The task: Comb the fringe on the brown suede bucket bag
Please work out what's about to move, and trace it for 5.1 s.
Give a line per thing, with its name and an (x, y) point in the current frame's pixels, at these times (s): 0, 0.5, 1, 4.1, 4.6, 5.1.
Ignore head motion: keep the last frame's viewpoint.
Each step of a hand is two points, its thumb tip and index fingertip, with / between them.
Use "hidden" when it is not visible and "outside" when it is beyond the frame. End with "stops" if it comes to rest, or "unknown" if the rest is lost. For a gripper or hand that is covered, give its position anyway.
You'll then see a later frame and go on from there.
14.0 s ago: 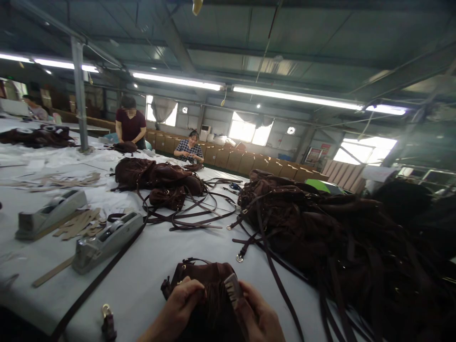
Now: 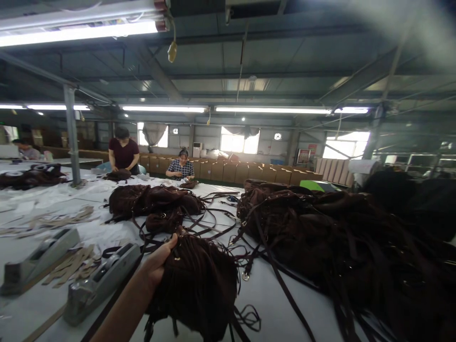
brown suede fringed bucket bag: hidden (193, 328) (193, 328) (193, 328) (212, 333) (211, 326)
small pale comb: hidden hidden (259, 340) hidden hidden (207, 330)

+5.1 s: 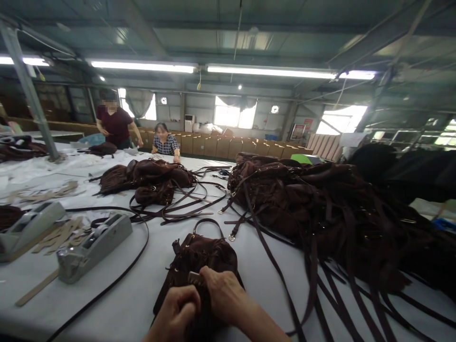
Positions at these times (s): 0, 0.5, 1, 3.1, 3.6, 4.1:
brown suede fringed bucket bag: (199, 276) (217, 287) (215, 288) (212, 276) (205, 265) (207, 267)
small pale comb: (196, 278) (242, 286) (228, 311) hidden hidden (201, 293)
left hand: (198, 305)/(201, 315) (219, 274)/(222, 256) (222, 274)/(226, 272) (238, 314)/(239, 328) (210, 270)/(219, 271) (202, 246)/(209, 244)
right hand: (215, 289)/(203, 281) (251, 288)/(243, 286) (250, 319)/(233, 298) unknown

